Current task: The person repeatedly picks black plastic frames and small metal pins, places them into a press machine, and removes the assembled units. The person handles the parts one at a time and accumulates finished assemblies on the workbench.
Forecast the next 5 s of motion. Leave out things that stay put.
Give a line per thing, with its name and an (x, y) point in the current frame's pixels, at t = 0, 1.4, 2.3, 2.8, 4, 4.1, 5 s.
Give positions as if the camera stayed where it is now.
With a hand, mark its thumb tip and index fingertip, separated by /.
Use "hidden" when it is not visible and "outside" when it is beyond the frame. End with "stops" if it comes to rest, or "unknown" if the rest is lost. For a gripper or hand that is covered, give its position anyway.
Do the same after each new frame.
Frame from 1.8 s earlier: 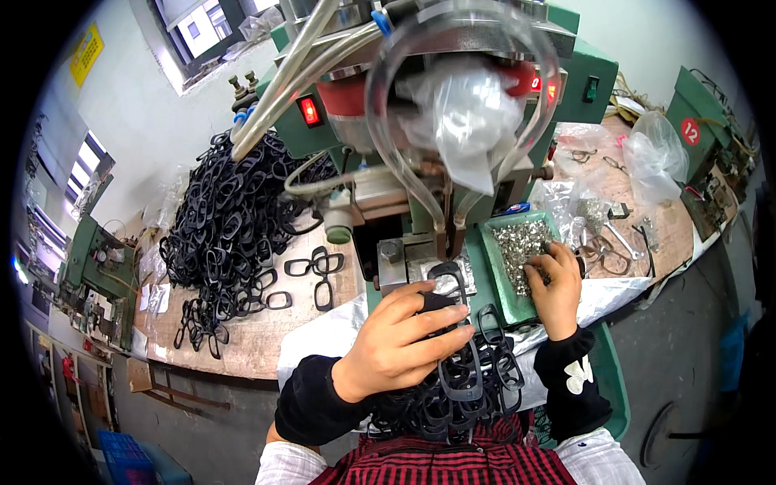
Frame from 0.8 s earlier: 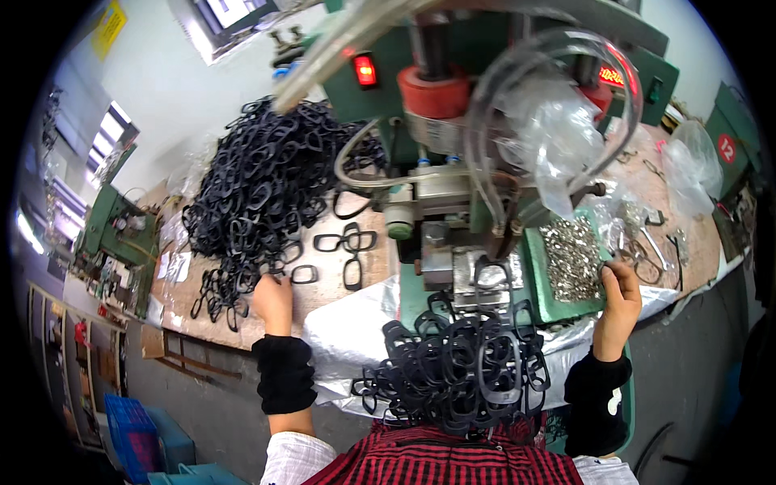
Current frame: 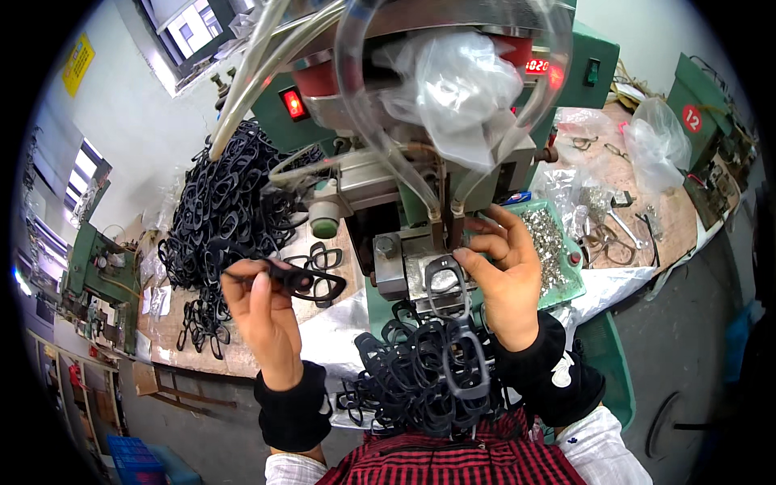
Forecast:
black plastic eyeglass frame: (289, 279) (450, 331) (457, 327) (457, 327) hidden hidden hidden
black plastic eyeglass frame: (312, 259) (312, 259) (312, 259) (297, 264) (450, 325) stops
black plastic eyeglass frame: (321, 272) (321, 272) (321, 272) (321, 272) (321, 272) (321, 272) (303, 263)
left hand: (260, 276)/(263, 267) (408, 363)/(413, 346) (351, 352)/(353, 338) (265, 264)/(272, 254) (452, 351)/(466, 334) (455, 356)/(465, 336) (284, 231)/(277, 226)
right hand: (461, 254)/(485, 209) (523, 251)/(528, 238) (541, 238)/(541, 227) (455, 261)/(479, 214) (516, 249)/(516, 240) (520, 244)/(519, 235) (557, 261)/(558, 254)

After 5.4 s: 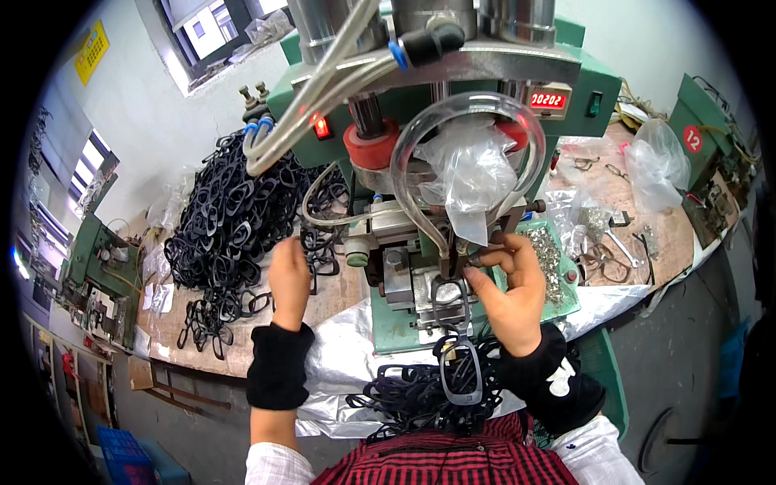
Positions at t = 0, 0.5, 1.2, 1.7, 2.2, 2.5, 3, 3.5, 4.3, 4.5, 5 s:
black plastic eyeglass frame: (308, 264) (373, 275) (460, 336) (459, 335) (459, 335) (459, 335) hidden hidden hidden hidden hidden
black plastic eyeglass frame: hidden (275, 296) (275, 296) (275, 296) (275, 296) (314, 290) (361, 307) (460, 335) stops
black plastic eyeglass frame: hidden hidden hidden hidden hidden hidden hidden (314, 266) (314, 266) (319, 272) (323, 283)
left hand: (298, 245)/(296, 242) (384, 315)/(393, 299) (457, 350)/(478, 333) (247, 295)/(246, 291) (309, 256)/(303, 261) (300, 265)/(300, 267) (362, 296)/(369, 288) (461, 346)/(476, 335) (298, 229)/(285, 232) (306, 244)/(301, 247) (310, 280)/(316, 276)
right hand: (469, 273)/(491, 237) (461, 305)/(480, 238) (507, 247)/(510, 245) (551, 251)/(551, 245) (569, 298)/(572, 289) (474, 272)/(486, 243) (460, 301)/(478, 243) (527, 267)/(533, 255) (530, 263)/(533, 254) (564, 291)/(567, 283) (469, 272)/(494, 236)

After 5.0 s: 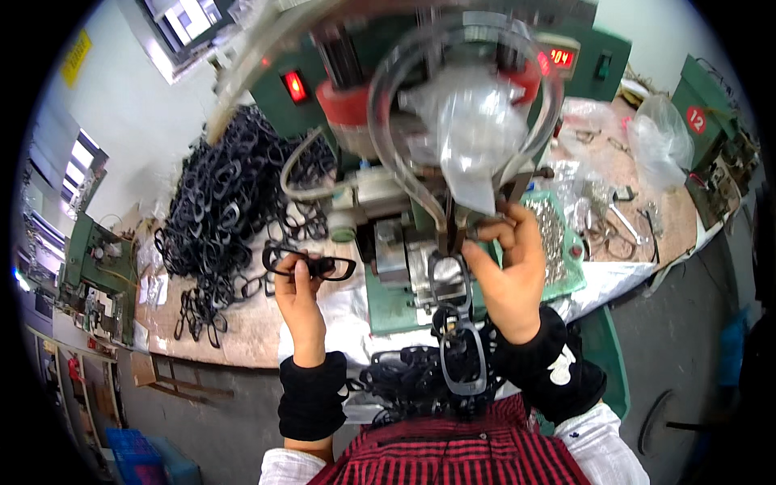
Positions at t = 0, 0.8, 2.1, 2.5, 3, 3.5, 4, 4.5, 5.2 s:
black plastic eyeglass frame: (309, 264) (459, 318) (457, 321) (457, 321) hidden hidden hidden hidden hidden
black plastic eyeglass frame: hidden (304, 259) (304, 259) (291, 252) (335, 277) (284, 344) (300, 283) (299, 239) (451, 318)
left hand: (298, 262)/(304, 257) (455, 333)/(477, 324) (274, 242)/(273, 237) (300, 244)/(294, 240) (330, 283)/(333, 258) (257, 380)/(270, 306) (288, 295)/(291, 264) (297, 248)/(301, 229) (448, 331)/(471, 320)
right hand: (466, 247)/(492, 207) (533, 252)/(541, 240) (544, 248)/(547, 242) (535, 243)/(533, 235) (509, 242)/(511, 230) (460, 248)/(460, 236) (456, 255)/(468, 238) (465, 254)/(487, 206) (507, 226)/(510, 217)

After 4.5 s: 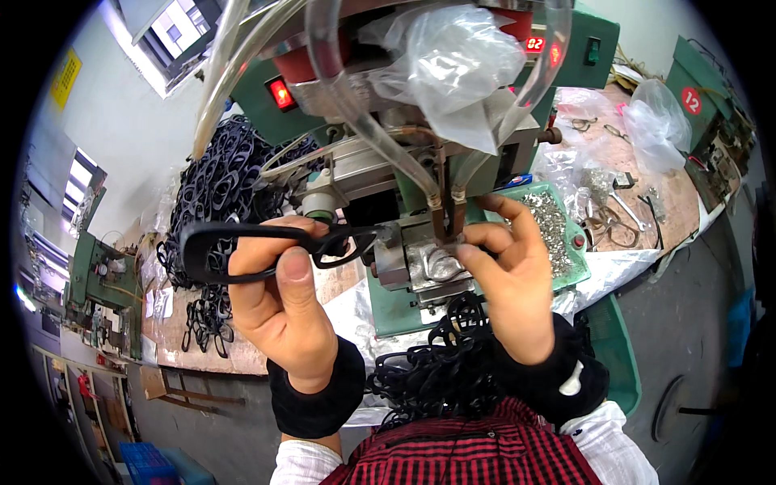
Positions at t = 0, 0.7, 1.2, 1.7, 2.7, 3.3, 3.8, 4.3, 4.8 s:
black plastic eyeglass frame: (291, 247) (451, 317) (465, 316) (465, 316) hidden hidden hidden hidden hidden
black plastic eyeglass frame: hidden hidden hidden (287, 239) (269, 261) (457, 317) stops
black plastic eyeglass frame: hidden hidden hidden hidden (295, 268) (295, 268) (295, 268) (286, 276) (280, 279)
left hand: (288, 257)/(292, 237) (448, 330)/(469, 318) (269, 249)/(267, 242) (290, 245)/(280, 237) (261, 250)/(281, 254) (466, 289)/(489, 331) (272, 258)/(269, 253) (287, 292)/(277, 288) (269, 262)/(274, 278)
right hand: (459, 252)/(479, 201) (502, 220)/(505, 211) (535, 216)/(538, 208) (565, 266)/(567, 258) (525, 254)/(528, 231) (508, 246)/(507, 236) (532, 219)/(533, 210) (575, 269)/(576, 260) (463, 248)/(483, 201)

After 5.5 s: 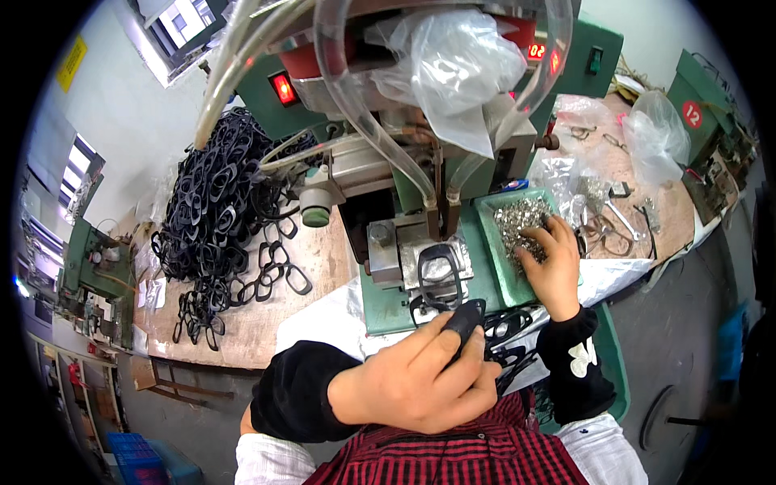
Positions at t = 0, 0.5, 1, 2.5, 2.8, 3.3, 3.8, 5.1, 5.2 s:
black plastic eyeglass frame: (289, 268) (289, 268) (291, 265) (448, 317) (455, 315) (450, 320) (450, 320) hidden hidden
black plastic eyeglass frame: hidden hidden hidden hidden hidden hidden (291, 229) (459, 315) (459, 314)
left hand: (491, 367)/(466, 371) (432, 397)/(406, 378) (286, 269)/(293, 259) (457, 297)/(468, 320) (459, 296)/(478, 317) (244, 249)/(235, 242) (297, 243)/(292, 251) (446, 337)/(463, 326) (447, 339)/(463, 326)
right hand: (527, 250)/(532, 235) (535, 243)/(540, 238) (537, 244)/(540, 238) (527, 250)/(532, 236) (533, 246)/(535, 238) (528, 238)/(529, 231) (544, 284)/(546, 273) (535, 250)/(538, 243) (536, 248)/(539, 241)

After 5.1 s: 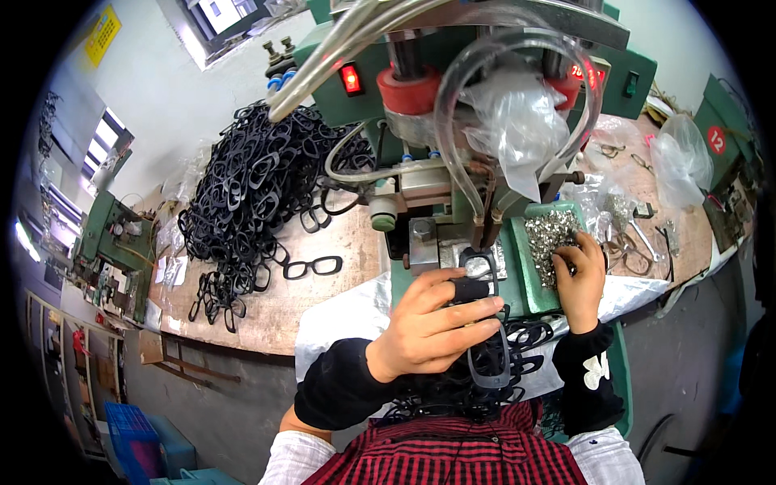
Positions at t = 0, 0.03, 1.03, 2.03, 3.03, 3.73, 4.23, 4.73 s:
black plastic eyeglass frame: hidden hidden (319, 214) (466, 334) (478, 315) (478, 315) hidden hidden
black plastic eyeglass frame: (313, 267) (313, 267) (313, 267) (313, 267) (313, 267) (292, 298) (267, 337) (480, 314)
left hand: (474, 333)/(494, 322) (475, 335)/(493, 323) (315, 227)/(310, 219) (476, 316)/(485, 338) (319, 265)/(308, 276) (329, 229)/(322, 232) (252, 372)/(248, 336) (479, 327)/(500, 317)
right hand: (561, 259)/(564, 252) (562, 257)/(566, 250) (580, 284)/(584, 276) (521, 260)/(525, 233) (551, 242)/(552, 235) (498, 245)/(514, 210) (483, 258)/(508, 208) (557, 257)/(562, 248)

